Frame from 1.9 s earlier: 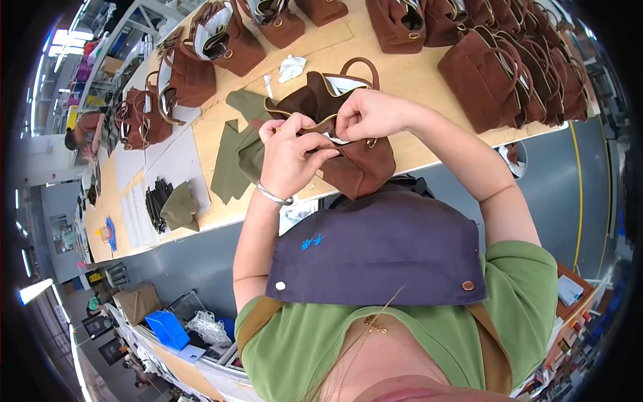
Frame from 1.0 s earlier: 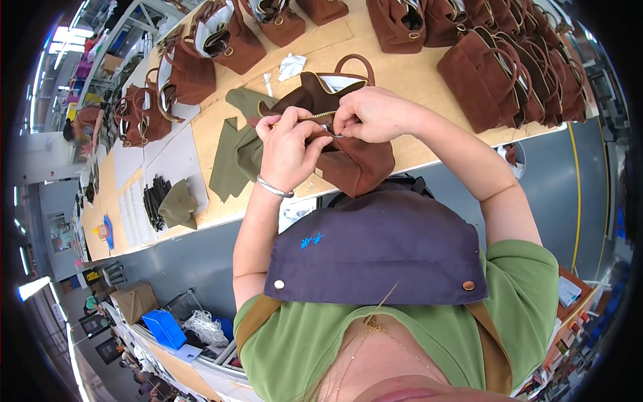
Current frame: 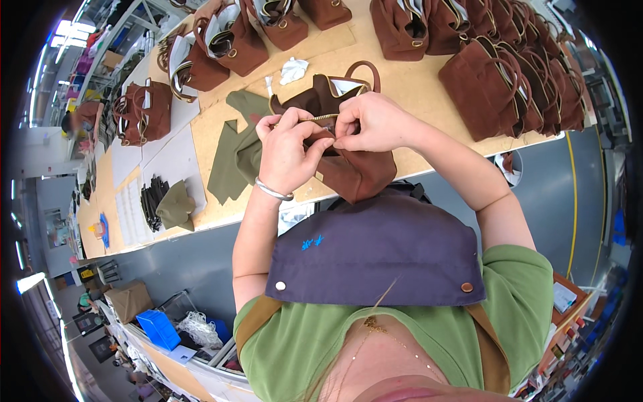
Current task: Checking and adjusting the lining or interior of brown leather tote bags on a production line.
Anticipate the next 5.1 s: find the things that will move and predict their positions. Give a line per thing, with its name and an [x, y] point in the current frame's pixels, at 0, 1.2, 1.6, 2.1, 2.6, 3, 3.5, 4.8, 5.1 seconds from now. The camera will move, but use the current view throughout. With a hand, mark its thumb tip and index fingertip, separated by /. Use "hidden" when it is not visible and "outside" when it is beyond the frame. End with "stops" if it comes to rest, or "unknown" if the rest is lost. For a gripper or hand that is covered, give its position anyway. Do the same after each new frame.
left hand: [328, 143]/[323, 138] [321, 125]/[317, 125] [324, 124]/[316, 124] [325, 126]/[315, 125] [324, 127]/[316, 126] [324, 128]/[314, 129] [311, 128]/[306, 122] [317, 141]/[311, 136] [316, 139]/[311, 135]
right hand: [345, 143]/[346, 140] [339, 118]/[340, 118] [336, 117]/[336, 116] [340, 117]/[337, 118] [334, 118]/[332, 118] [335, 120]/[334, 119] [340, 114]/[344, 97] [329, 154]/[332, 144] [328, 156]/[331, 145]

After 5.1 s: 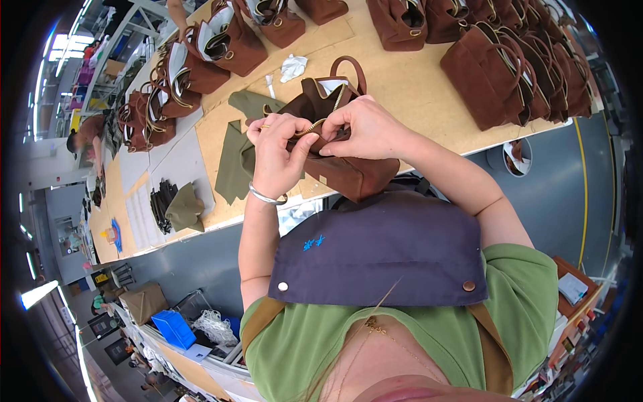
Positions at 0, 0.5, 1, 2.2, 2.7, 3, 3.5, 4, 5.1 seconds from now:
brown leather tote bag: [344, 145] [353, 138] [354, 137] [354, 136] [350, 133] [346, 137] [347, 139] [353, 142] [353, 141]
left hand: [314, 137]/[309, 134] [327, 132]/[321, 125] [331, 128]/[324, 119] [333, 130]/[329, 119] [334, 131]/[329, 120] [325, 133]/[319, 122] [335, 139]/[332, 126] [342, 138]/[338, 135] [342, 135]/[340, 127]
right hand: [327, 154]/[330, 142] [347, 135]/[344, 134] [345, 132]/[348, 131] [349, 133]/[353, 130] [366, 142]/[363, 121] [366, 146]/[367, 122] [357, 126]/[352, 122] [356, 123]/[355, 122] [363, 120]/[361, 119]

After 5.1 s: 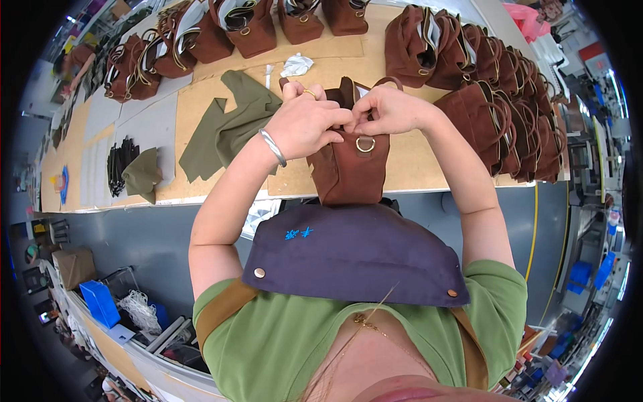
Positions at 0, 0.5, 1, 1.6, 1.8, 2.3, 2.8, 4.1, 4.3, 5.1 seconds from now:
left hand: [340, 140]/[341, 131] [342, 138]/[340, 130] [334, 136]/[332, 134] [330, 144]/[333, 128] [329, 142]/[337, 131] [335, 146]/[345, 141] [325, 133]/[329, 127] [331, 134]/[333, 130] [334, 133]/[333, 132] [331, 115]/[336, 96]

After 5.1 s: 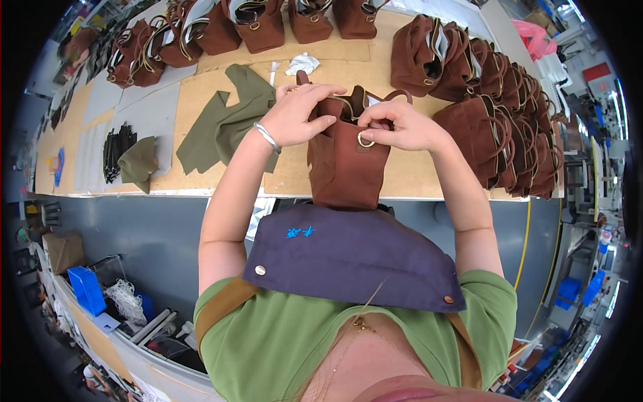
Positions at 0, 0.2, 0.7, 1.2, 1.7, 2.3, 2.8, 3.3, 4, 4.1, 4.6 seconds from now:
brown leather tote bag: [347, 149] [357, 148] [367, 154] [360, 140] [354, 138] [354, 138] [373, 134] [472, 139] [456, 151] [457, 142] [457, 142]
left hand: [335, 118]/[341, 99] [343, 129]/[345, 108] [363, 142]/[364, 122] [324, 154]/[321, 141] [413, 229]/[440, 204] [412, 237]/[440, 229] [335, 157]/[333, 144] [358, 190]/[359, 180] [301, 147]/[297, 131] [303, 148]/[299, 131] [308, 151]/[303, 135]
right hand: [366, 138]/[365, 133] [377, 136]/[374, 127] [377, 146]/[380, 141] [393, 134]/[395, 129] [422, 73]/[422, 64] [467, 12]/[469, 2] [407, 157]/[413, 122] [449, 135]/[454, 128] [413, 140]/[411, 135] [415, 138]/[415, 133] [361, 29]/[370, 20]

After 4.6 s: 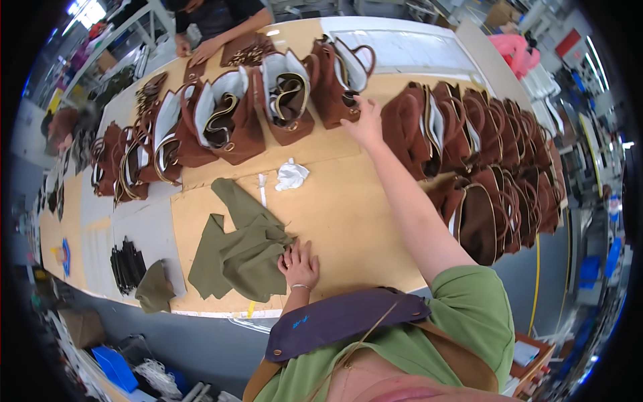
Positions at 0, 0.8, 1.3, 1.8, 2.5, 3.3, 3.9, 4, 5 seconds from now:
brown leather tote bag: [339, 83] [349, 258] [340, 246] [338, 252] [338, 256] [335, 255] [335, 250] [333, 249] [358, 277]
left hand: [315, 258]/[307, 243] [302, 252]/[298, 242] [330, 291]/[343, 286] [326, 287]/[335, 277] [326, 296]/[320, 289] [314, 287]/[310, 286] [353, 305]/[353, 299] [352, 299]/[352, 295] [355, 300]/[360, 295]
right hand: [345, 117]/[353, 103] [367, 311]/[367, 302] [372, 271]/[368, 257] [349, 287]/[341, 272] [338, 285]/[330, 279] [360, 273]/[348, 270] [347, 272]/[344, 268] [350, 275]/[347, 269] [373, 280]/[365, 267]

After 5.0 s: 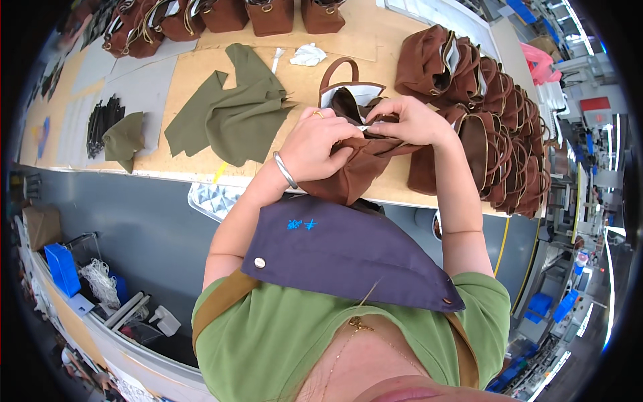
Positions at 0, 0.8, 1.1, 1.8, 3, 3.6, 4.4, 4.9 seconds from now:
left hand: [349, 151]/[357, 143] [350, 145]/[344, 138] [352, 143]/[347, 140] [351, 145]/[345, 143] stops
right hand: [373, 134]/[367, 124] [369, 134]/[361, 127] [371, 133]/[361, 130] [368, 135]/[359, 132] [364, 134]/[356, 133] [365, 134]/[357, 133] [369, 146]/[362, 137] [367, 143]/[364, 137]

